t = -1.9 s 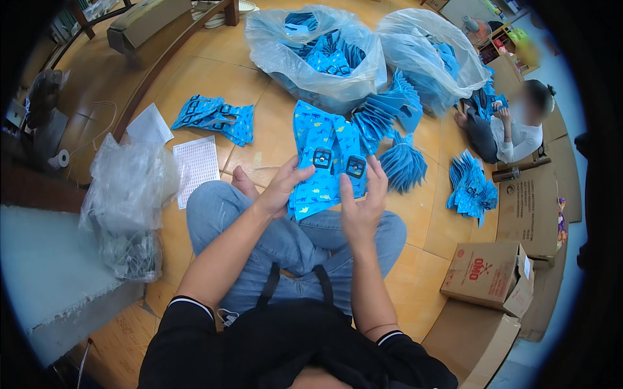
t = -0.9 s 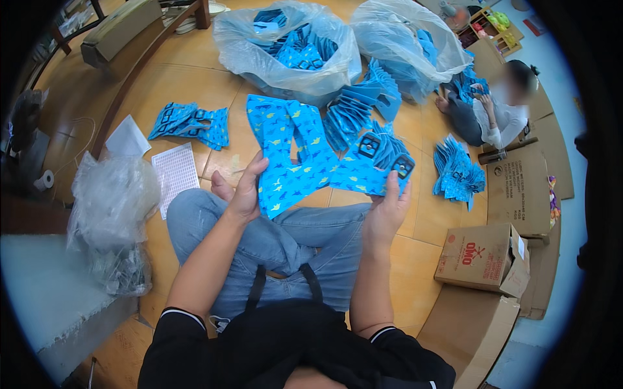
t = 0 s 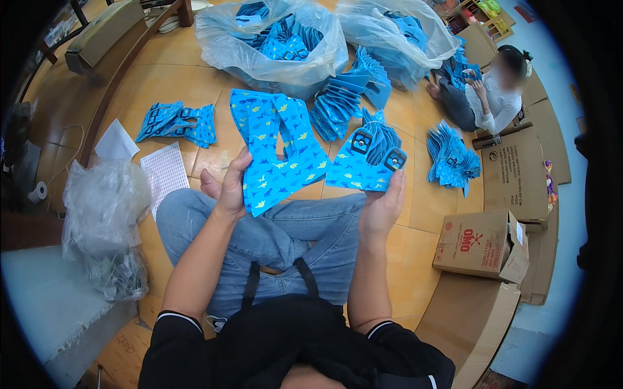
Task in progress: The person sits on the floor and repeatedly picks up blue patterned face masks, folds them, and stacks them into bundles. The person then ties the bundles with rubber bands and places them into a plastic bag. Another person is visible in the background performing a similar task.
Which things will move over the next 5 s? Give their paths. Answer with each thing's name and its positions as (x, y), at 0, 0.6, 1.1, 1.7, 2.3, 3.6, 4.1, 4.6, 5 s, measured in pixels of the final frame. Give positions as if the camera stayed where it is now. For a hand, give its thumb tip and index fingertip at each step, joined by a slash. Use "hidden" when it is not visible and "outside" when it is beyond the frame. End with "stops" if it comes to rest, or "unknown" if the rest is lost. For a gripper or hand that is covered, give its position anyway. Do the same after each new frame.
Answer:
stack of blue dinosaur-print pieces: (276, 154) (276, 156) (275, 157) (275, 158) (276, 151) (279, 151) (261, 158) (252, 148) (262, 154)
bunch of blue buckled pieces: (366, 168) (364, 170) (362, 171) (358, 175) (312, 175) (371, 155) (298, 172) (298, 170) (393, 153)
left hand: (248, 153)/(268, 140) (248, 153)/(269, 139) (247, 153)/(269, 143) (248, 156)/(269, 144) (259, 158)/(275, 142) (254, 151)/(271, 140) (260, 173)/(275, 150) (264, 166)/(268, 143) (244, 153)/(264, 151)
right hand: (403, 171)/(388, 162) (402, 173)/(387, 166) (402, 174)/(386, 163) (397, 176)/(385, 170) (344, 168)/(339, 161) (391, 167)/(383, 155) (309, 180)/(317, 166) (313, 180)/(320, 170) (402, 171)/(396, 155)

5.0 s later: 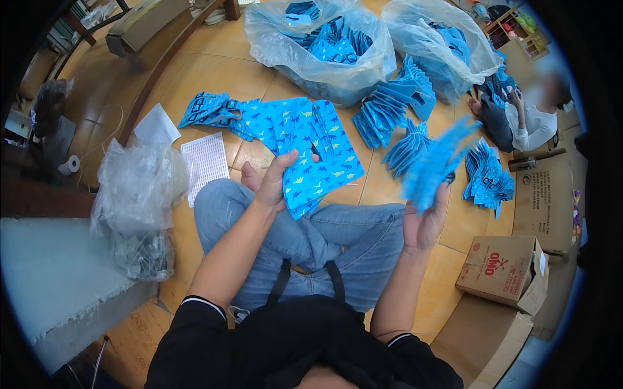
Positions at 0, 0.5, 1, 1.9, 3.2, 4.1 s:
bunch of blue buckled pieces: (436, 167) (443, 177) (411, 179) (417, 193) (431, 193) (361, 174)
left hand: (293, 151)/(312, 151) (290, 152)/(308, 146) (292, 157)/(309, 149) (292, 159)/(310, 149) (291, 152)/(309, 147) (318, 170)/(320, 146)
right hand: (443, 186)/(438, 169) (446, 193)/(435, 179) (432, 191)/(416, 167) (429, 194)/(410, 173) (430, 201)/(407, 165) (379, 185)/(380, 178)

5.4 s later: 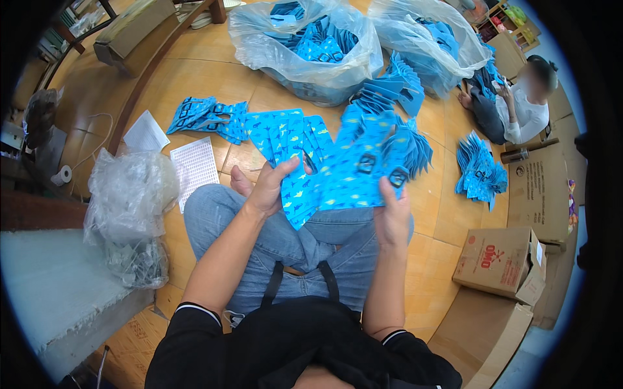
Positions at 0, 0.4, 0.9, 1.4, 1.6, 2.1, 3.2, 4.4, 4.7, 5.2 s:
stack of blue dinosaur-print pieces: (296, 160) (306, 160) (292, 157) (310, 163) (295, 158) (307, 166) (299, 163) (298, 163) (290, 160) (292, 159)
bunch of blue buckled pieces: (362, 165) (434, 184) (354, 167) (402, 181) (343, 173) (436, 179) (433, 191) (414, 184) (355, 179) (429, 189)
left hand: (297, 163)/(306, 152) (292, 159)/(305, 150) (305, 163)/(307, 152) (299, 158)/(305, 146) (309, 165)/(310, 147) (290, 150)/(305, 151) (271, 139)/(294, 145) (271, 138)/(292, 150) (282, 141)/(296, 150) (258, 136)/(291, 145)
right hand: (379, 180)/(376, 172) (428, 189)/(411, 163) (370, 179)/(372, 167) (412, 192)/(399, 167) (360, 185)/(362, 171) (434, 189)/(423, 168) (433, 190)/(418, 168) (421, 191)/(407, 169) (378, 187)/(371, 170) (431, 195)/(414, 169)

